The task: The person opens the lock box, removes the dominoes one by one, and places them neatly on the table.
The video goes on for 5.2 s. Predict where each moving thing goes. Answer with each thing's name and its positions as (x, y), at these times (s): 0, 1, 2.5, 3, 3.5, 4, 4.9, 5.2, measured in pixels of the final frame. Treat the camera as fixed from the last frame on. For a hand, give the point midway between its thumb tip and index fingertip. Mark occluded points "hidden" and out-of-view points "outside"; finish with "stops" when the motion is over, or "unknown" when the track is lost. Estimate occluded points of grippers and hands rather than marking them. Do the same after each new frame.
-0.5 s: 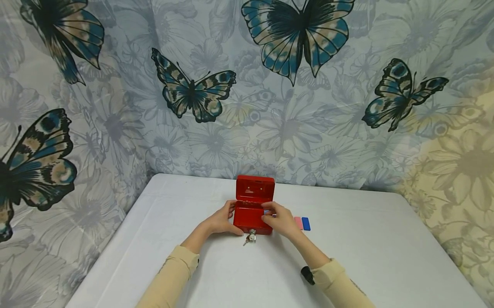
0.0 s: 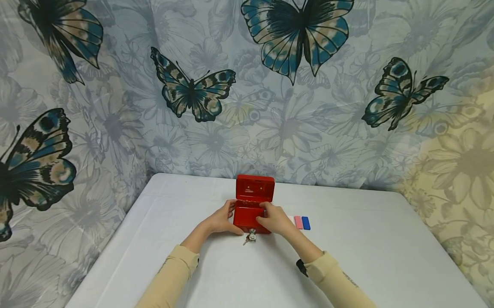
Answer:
light blue domino: (266, 214) (258, 214) (254, 216) (250, 216) (245, 217) (242, 217) stops
right hand: (265, 214) (261, 213) (263, 215) (258, 216) (254, 217) (248, 217) stops

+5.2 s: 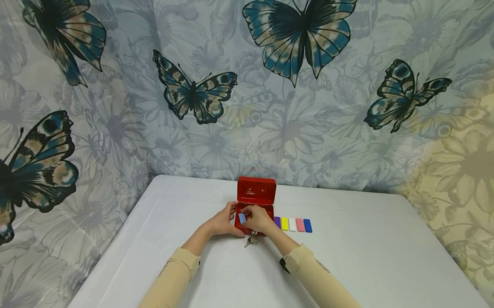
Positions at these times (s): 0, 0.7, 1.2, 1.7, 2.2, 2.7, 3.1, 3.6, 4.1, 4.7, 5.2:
light blue domino: (242, 218) (245, 217) (248, 215) (253, 214) (260, 214) (269, 216) (279, 220) (295, 222) (311, 223) (318, 225) (317, 225)
right hand: (248, 220) (250, 219) (252, 216) (258, 215) (266, 215) (274, 217) (285, 220) (302, 223) (317, 226) (324, 227) (323, 228)

